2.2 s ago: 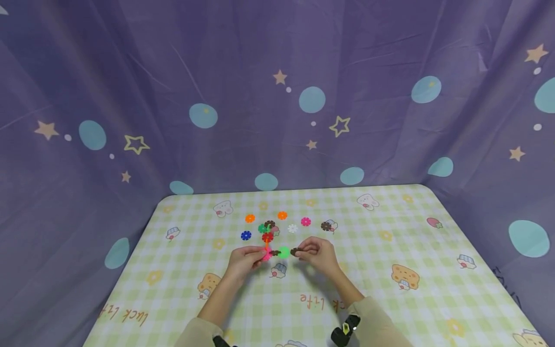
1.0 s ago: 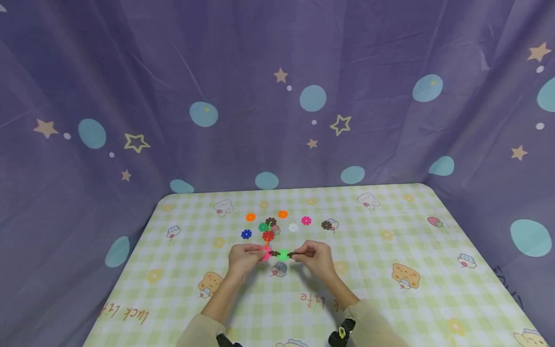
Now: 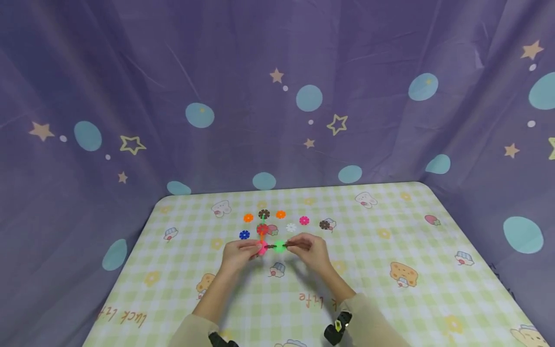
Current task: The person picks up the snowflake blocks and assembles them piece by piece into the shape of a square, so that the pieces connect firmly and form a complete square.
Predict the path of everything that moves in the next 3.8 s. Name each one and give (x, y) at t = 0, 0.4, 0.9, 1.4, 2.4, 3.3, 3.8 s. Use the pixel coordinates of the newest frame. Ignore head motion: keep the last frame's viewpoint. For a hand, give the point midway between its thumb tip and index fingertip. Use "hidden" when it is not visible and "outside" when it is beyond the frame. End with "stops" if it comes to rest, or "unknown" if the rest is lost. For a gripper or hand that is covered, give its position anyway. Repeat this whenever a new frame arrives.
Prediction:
multicolored snowflake block assembly: (279, 247) (261, 233) (257, 234) (261, 237) (270, 243) (275, 246) (275, 249)
blue snowflake block: hidden (254, 252) (267, 254) (304, 262) (303, 268) (297, 246) (296, 249)
left hand: (253, 245) (235, 236) (230, 237) (237, 238) (245, 243) (250, 246) (251, 247)
right hand: (281, 245) (261, 251) (257, 269) (296, 274) (295, 269) (292, 244) (290, 246)

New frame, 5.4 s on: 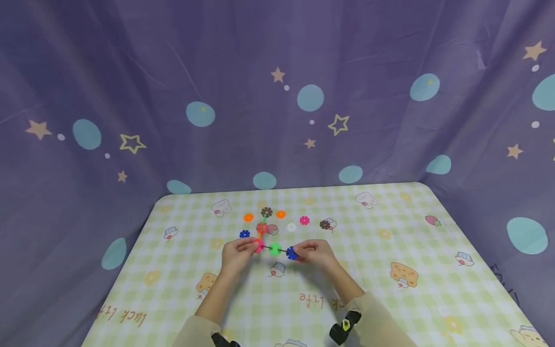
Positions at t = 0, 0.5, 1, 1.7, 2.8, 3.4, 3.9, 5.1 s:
multicolored snowflake block assembly: (275, 249) (275, 246) (277, 235) (258, 231) (258, 233) (265, 236) (269, 241) (268, 233)
blue snowflake block: (293, 253) (289, 258) (284, 251) (268, 245) (266, 248) (270, 252) (274, 257) (274, 250)
brown snowflake block: (324, 225) (324, 225) (324, 225) (324, 224) (294, 267) (293, 271) (287, 257) (282, 246)
left hand: (251, 242) (251, 235) (274, 250) (258, 245) (257, 248) (261, 250) (264, 255) (263, 248)
right hand: (287, 249) (286, 255) (282, 251) (309, 232) (285, 263) (284, 270) (282, 256) (274, 246)

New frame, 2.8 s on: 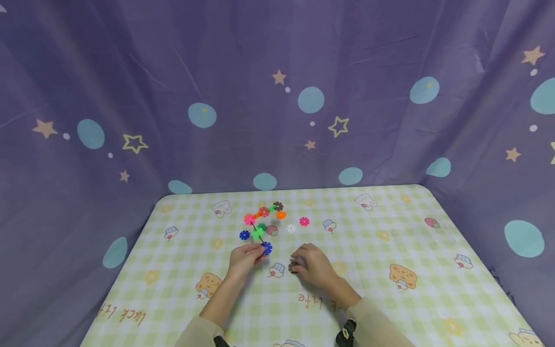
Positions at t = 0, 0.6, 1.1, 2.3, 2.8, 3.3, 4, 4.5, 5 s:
multicolored snowflake block assembly: (258, 233) (265, 236) (269, 241) (268, 233) (256, 229) (257, 232) (259, 233) (262, 235) (265, 236)
blue snowflake block: (266, 248) (270, 252) (274, 257) (273, 251) (262, 244) (263, 248) (265, 249) (267, 252) (269, 252)
brown snowflake block: (293, 267) (292, 271) (287, 257) (282, 247) (269, 239) (271, 243) (272, 245) (276, 248) (277, 249)
white snowflake block: (291, 228) (291, 228) (291, 228) (291, 228) (290, 229) (292, 244) (294, 268) (298, 255) (292, 246)
right hand: (285, 263) (284, 271) (281, 256) (273, 247) (277, 243) (285, 272) (288, 268) (288, 255) (286, 245)

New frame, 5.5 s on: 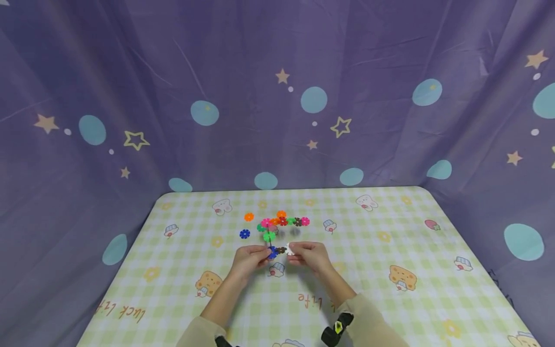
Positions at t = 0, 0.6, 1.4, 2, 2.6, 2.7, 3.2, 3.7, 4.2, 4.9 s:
multicolored snowflake block assembly: (269, 236) (270, 235) (252, 229) (257, 232) (258, 233) (258, 233) (262, 236) (263, 237) (265, 237) (253, 225)
blue snowflake block: (272, 253) (273, 252) (256, 245) (261, 247) (263, 250) (262, 250) (265, 252) (266, 253) (266, 254) (257, 242)
brown snowflake block: (281, 250) (281, 250) (264, 242) (268, 244) (270, 247) (270, 247) (273, 250) (275, 251) (274, 253) (265, 239)
white snowflake block: (290, 249) (288, 249) (273, 240) (277, 243) (279, 245) (279, 245) (282, 249) (283, 250) (283, 253) (273, 237)
pink snowflake block: (305, 222) (305, 222) (305, 228) (301, 261) (298, 267) (297, 265) (297, 249) (294, 249) (292, 252) (283, 234)
left hand: (263, 250) (264, 249) (247, 244) (252, 246) (254, 248) (254, 248) (257, 251) (258, 252) (258, 253) (249, 241)
right hand: (284, 245) (281, 244) (292, 241) (291, 262) (290, 266) (290, 263) (291, 248) (290, 249) (287, 252) (280, 236)

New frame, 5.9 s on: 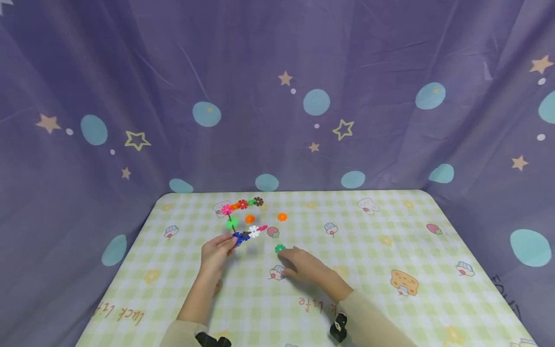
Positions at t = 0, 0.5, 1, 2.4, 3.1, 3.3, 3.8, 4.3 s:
multicolored snowflake block assembly: (232, 224) (241, 227) (246, 230) (258, 233) (258, 233) (257, 235) (258, 234) (262, 234)
blue snowflake block: (238, 238) (246, 243) (250, 246) (258, 250) stops
brown snowflake block: (245, 234) (254, 240) (258, 244) (266, 249) stops
white snowflake block: (254, 231) (263, 238) (266, 242) (275, 249) (275, 250) (274, 251) stops
pink snowflake block: (263, 227) (271, 235) (276, 240) (285, 248) (284, 250) (282, 251) (282, 254) (281, 257)
green snowflake block: (280, 249) (301, 263) (300, 264) (296, 249) (293, 251) (291, 251) (290, 254) (290, 260)
left hand: (229, 237) (236, 242) (241, 245) (250, 248) (250, 249) (249, 251) (248, 250) (250, 246)
right hand: (273, 263) (293, 269) (293, 266) (291, 247) (288, 250) (286, 249) (285, 252) (286, 257)

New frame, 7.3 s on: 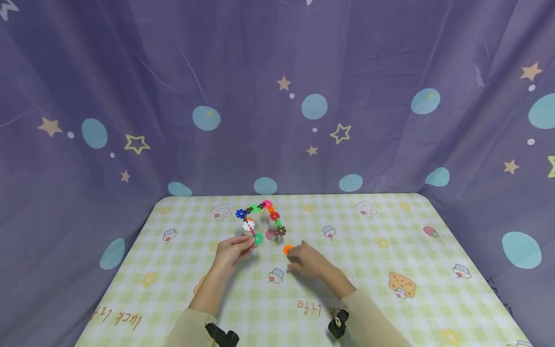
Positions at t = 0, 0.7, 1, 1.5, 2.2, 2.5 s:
multicolored snowflake block assembly: (256, 208) (261, 213) (262, 215) (270, 219) (275, 224) (279, 227)
blue snowflake block: (241, 214) (246, 217) (247, 219) (255, 222) (259, 225) (263, 227)
brown snowflake block: (245, 220) (249, 224) (250, 225) (257, 229) (261, 231) (265, 233)
white snowflake block: (249, 226) (253, 229) (253, 232) (260, 235) (264, 239) (266, 240)
pink snowflake block: (253, 232) (255, 236) (256, 238) (263, 242) (266, 246) (268, 248)
green snowflake block: (258, 239) (259, 244) (260, 246) (265, 251) (268, 254) (270, 256)
orange snowflake block: (288, 250) (293, 258) (293, 263) (287, 256) (282, 253) (280, 255)
left hand: (248, 238) (249, 244) (250, 245) (256, 250) (259, 253) (260, 254)

